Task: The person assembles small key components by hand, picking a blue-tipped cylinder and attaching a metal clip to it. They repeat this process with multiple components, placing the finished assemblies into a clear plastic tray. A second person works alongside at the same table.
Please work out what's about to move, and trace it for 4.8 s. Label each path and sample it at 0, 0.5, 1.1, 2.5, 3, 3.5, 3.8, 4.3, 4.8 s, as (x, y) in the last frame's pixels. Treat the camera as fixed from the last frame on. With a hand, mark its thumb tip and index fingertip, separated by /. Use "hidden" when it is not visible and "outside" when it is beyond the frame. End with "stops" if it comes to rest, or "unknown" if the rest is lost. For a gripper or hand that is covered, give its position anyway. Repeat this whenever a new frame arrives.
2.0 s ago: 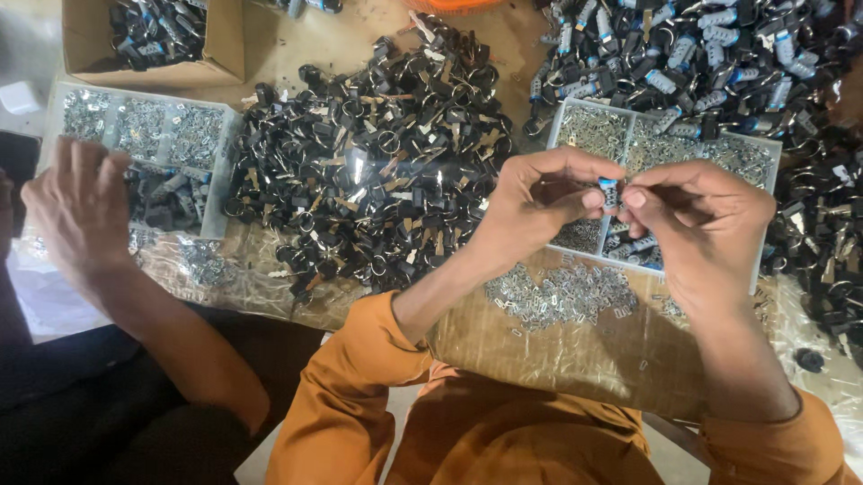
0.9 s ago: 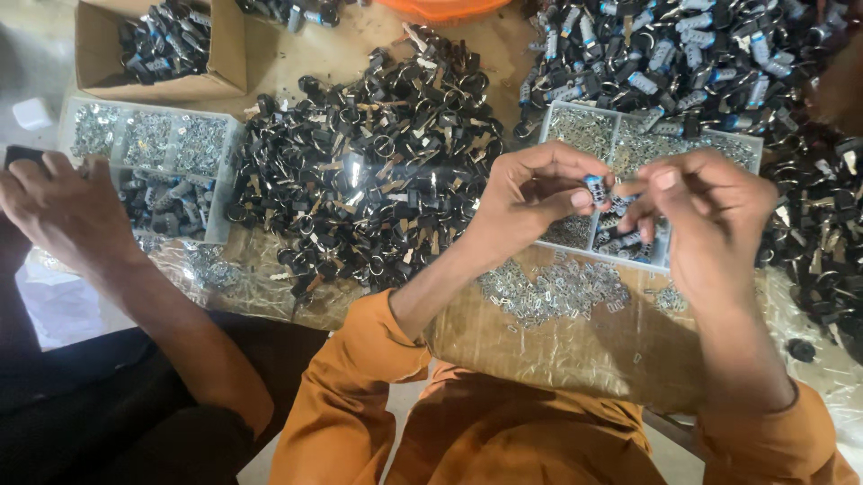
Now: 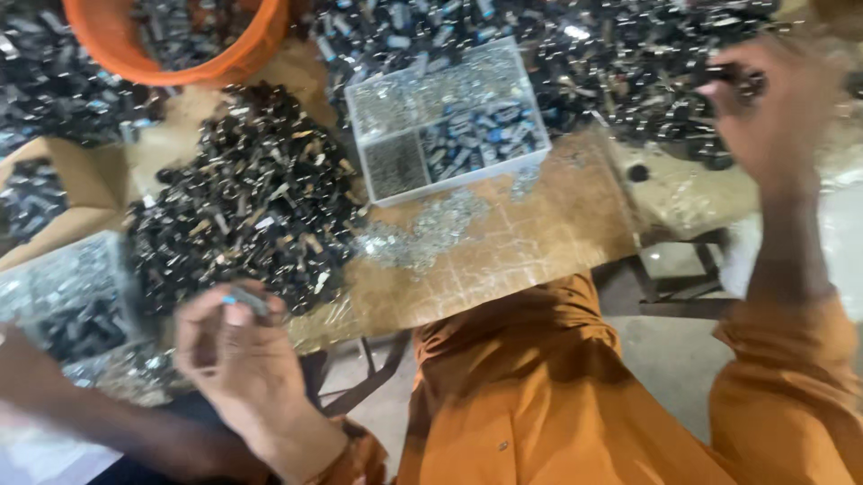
blue-tipped lock cylinder: (245, 300) (307, 350) (346, 338) (479, 309) (507, 344) (478, 330) (482, 332) (508, 333) (494, 392)
black-headed keys on a ring: (739, 84) (636, 203) (607, 203) stops
left hand: (234, 306)/(226, 300) (297, 352)/(289, 341) (339, 341)/(330, 328) (471, 309)/(472, 294) (510, 349)/(507, 338) (471, 328)/(473, 319) (480, 327)/(482, 320) (502, 336)/(505, 318) (479, 371)/(481, 366)
right hand: (712, 99)/(721, 84) (618, 220)/(617, 207) (544, 359)/(526, 350) (505, 294)/(500, 286) (526, 299)/(529, 272) (556, 239)/(566, 198) (572, 290)/(548, 265) (532, 319)/(518, 316) (497, 370)/(502, 331)

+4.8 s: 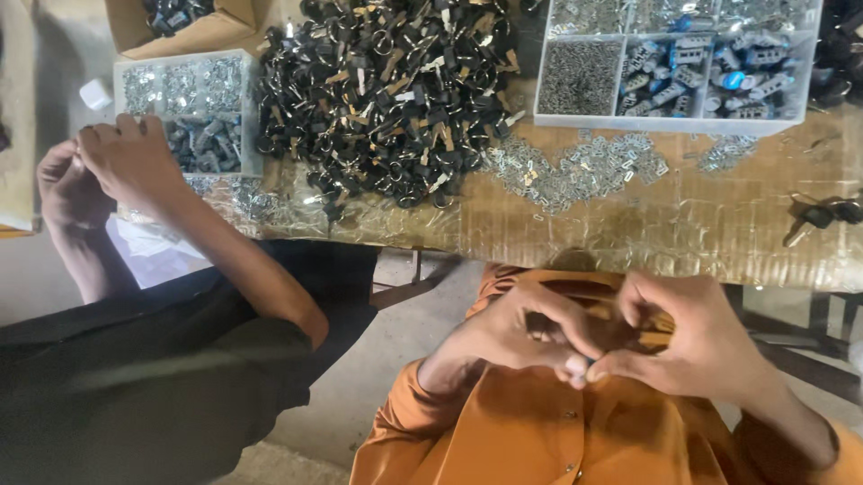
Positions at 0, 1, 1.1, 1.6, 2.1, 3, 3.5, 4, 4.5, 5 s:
blue-tipped lock cylinder: (588, 366) (497, 270) (522, 267) (548, 274) (594, 341) (585, 277) (552, 337) (475, 282) (531, 267) (567, 266)
left hand: (578, 339)/(585, 336) (491, 267)/(493, 253) (513, 267)/(515, 250) (549, 278)/(551, 259) (584, 350)/(592, 334) (575, 282)/(581, 261) (545, 346)/(548, 328) (466, 285)/(464, 270) (527, 271)/(528, 251) (561, 276)/(564, 248)
right hand: (596, 345)/(621, 310) (554, 266)/(546, 256) (569, 256)/(565, 248) (580, 283)/(569, 267) (603, 341)/(623, 312) (615, 280)/(612, 276) (566, 318)/(572, 273) (557, 267)/(549, 261) (596, 250)/(596, 241) (595, 266)/(595, 259)

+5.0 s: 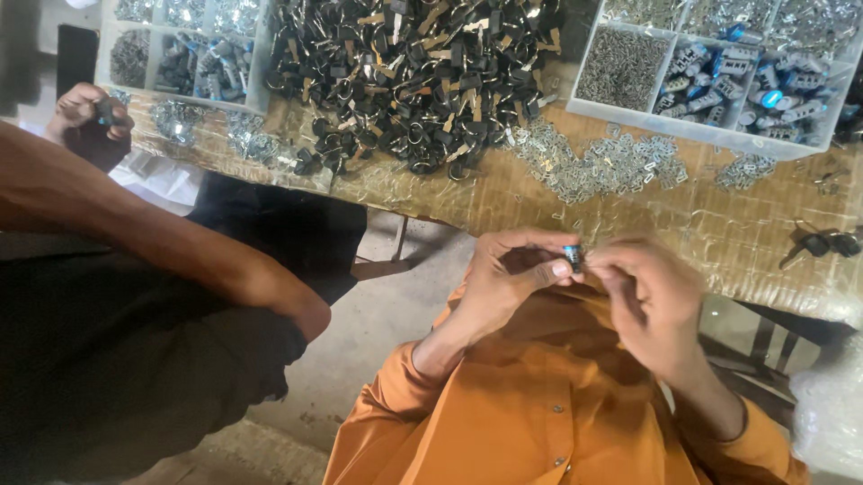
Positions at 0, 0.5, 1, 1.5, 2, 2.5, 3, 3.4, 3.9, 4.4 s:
blue-tipped lock cylinder: (573, 259) (577, 273) (524, 272) (481, 249) (479, 248) (512, 248) (561, 254) (543, 265) (585, 287) (593, 324)
left hand: (565, 268)/(573, 241) (570, 283)/(575, 259) (527, 280)/(523, 264) (477, 253)/(473, 236) (475, 253)/(473, 235) (506, 253)/(508, 232) (554, 269)/(561, 240) (539, 272)/(542, 253) (580, 297)/(586, 273) (587, 336)/(595, 317)
right hand: (603, 262)/(606, 255) (592, 275)/(598, 273) (567, 270)/(572, 241) (553, 221)/(551, 190) (546, 225)/(544, 200) (640, 108)/(663, 108) (605, 257)/(601, 248) (594, 290)/(587, 273) (619, 292)/(619, 288) (614, 319)/(634, 289)

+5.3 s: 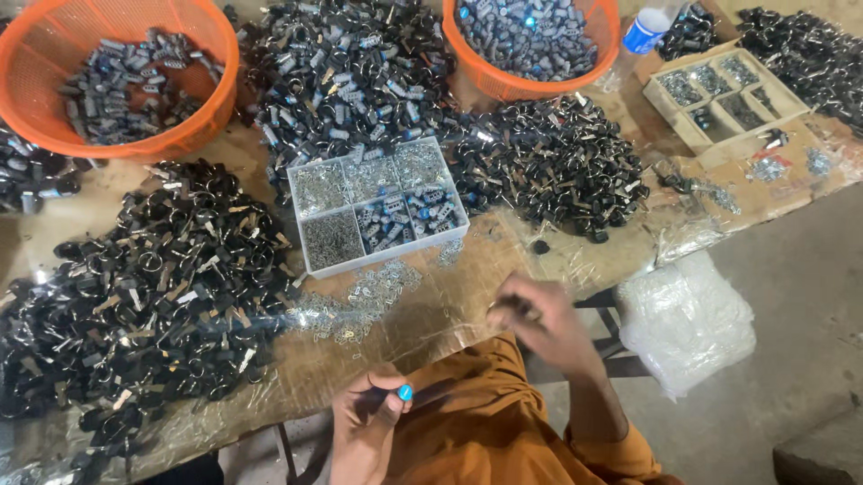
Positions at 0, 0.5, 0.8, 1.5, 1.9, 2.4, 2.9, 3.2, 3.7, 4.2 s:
blue-tipped lock cylinder: (405, 395) (408, 401) (422, 389) (436, 425) hidden hidden hidden hidden hidden hidden
black-headed keys on a ring: (516, 307) (418, 393) (433, 379) (429, 382) hidden hidden hidden hidden hidden hidden
left hand: (401, 396)/(403, 388) (413, 395)/(415, 380) (413, 395)/(417, 384) (391, 387)/(400, 368) (81, 466)/(80, 442) outside outside (227, 472)/(198, 467) (301, 417)/(276, 411) (318, 384)/(293, 380)
right hand: (490, 314)/(503, 308) (423, 390)/(434, 385) (434, 386)/(440, 387) (454, 369)/(442, 369) (490, 271)/(494, 221) (488, 262)/(508, 249) (481, 263)/(499, 250) (478, 261)/(494, 251) (476, 270)/(489, 263) (473, 268)/(481, 257)

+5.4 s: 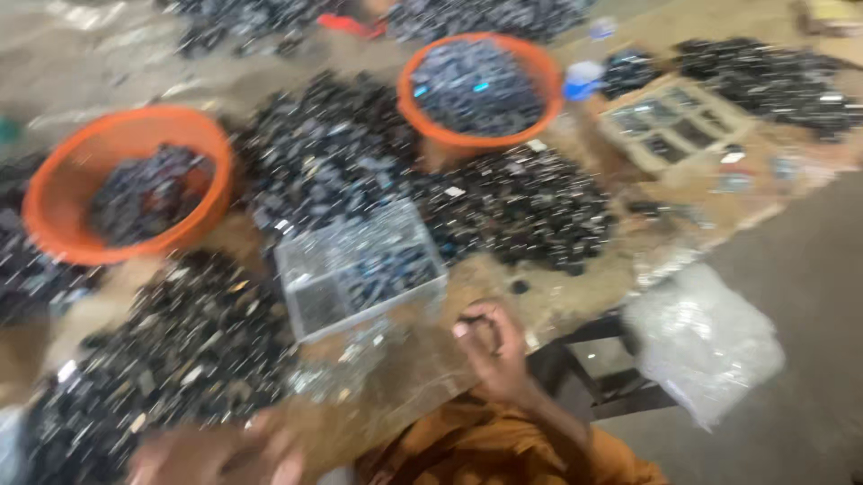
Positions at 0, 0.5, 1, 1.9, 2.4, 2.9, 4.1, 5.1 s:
blue-tipped lock cylinder: hidden hidden hidden hidden hidden (304, 288) (324, 303) (322, 297)
left hand: (258, 398)/(229, 383) (284, 363)/(272, 341) (303, 340)/(297, 322) (305, 279)/(308, 275) (329, 317)/(326, 299) (310, 300)/(297, 279) (321, 307)/(319, 289) (317, 303)/(312, 287)
right hand: (458, 325)/(465, 312) (403, 271)/(387, 267) (389, 269)/(362, 269) (338, 319)/(341, 310) (346, 290)/(339, 283) (336, 302)/(331, 294) (335, 290)/(341, 280) (339, 287)/(341, 277)

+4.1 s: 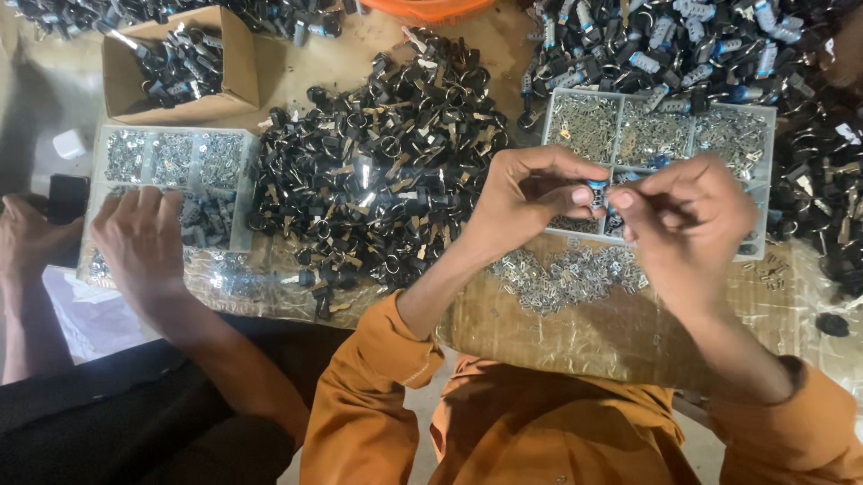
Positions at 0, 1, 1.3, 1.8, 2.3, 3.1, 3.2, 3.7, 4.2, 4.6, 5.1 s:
blue-tipped lock cylinder: (597, 195) (600, 187) (605, 190) (603, 192) (598, 181) (599, 183) (598, 183) (587, 160) (585, 162) (600, 177) (599, 183)
left hand: (588, 197)/(604, 174) (587, 189)/(598, 166) (593, 198)/(597, 176) (590, 196)/(599, 171) (588, 186)/(599, 160) (590, 192)/(598, 168) (592, 193)/(601, 167) (582, 166)/(591, 141) (581, 165)/(591, 143) (593, 186)/(601, 161) (594, 190)/(599, 169)
right hand: (621, 187)/(651, 184) (636, 189)/(648, 177) (631, 189)/(656, 176) (595, 208)/(607, 197) (630, 182)/(644, 153) (619, 184)/(645, 158) (617, 186)/(645, 159) (580, 198)/(588, 184) (609, 177)/(610, 168) (624, 174)/(636, 150) (624, 173)/(646, 161)

